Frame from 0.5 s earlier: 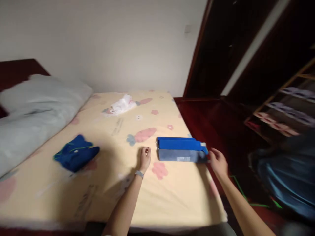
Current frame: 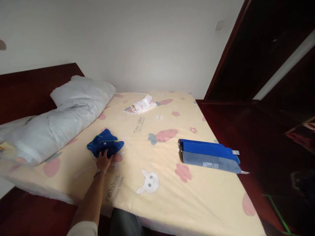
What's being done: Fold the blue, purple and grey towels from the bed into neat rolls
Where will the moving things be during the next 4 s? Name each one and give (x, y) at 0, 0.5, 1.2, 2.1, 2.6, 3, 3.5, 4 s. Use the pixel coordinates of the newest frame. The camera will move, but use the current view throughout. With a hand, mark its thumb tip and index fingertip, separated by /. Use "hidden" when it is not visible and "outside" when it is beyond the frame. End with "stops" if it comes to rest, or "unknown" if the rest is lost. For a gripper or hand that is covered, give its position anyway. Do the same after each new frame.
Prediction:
folded blue towel: (208, 150) (208, 150) (208, 150) (208, 150) (208, 150) (208, 150) (208, 150) (200, 146)
loose blue towel: (106, 145) (149, 183) (173, 221) outside outside (189, 189) (164, 191) (164, 193)
left hand: (112, 155)/(108, 151) (149, 202)/(155, 199) (181, 234)/(178, 229) outside outside (151, 171)/(154, 164) (143, 174)/(142, 177) (143, 174)/(142, 175)

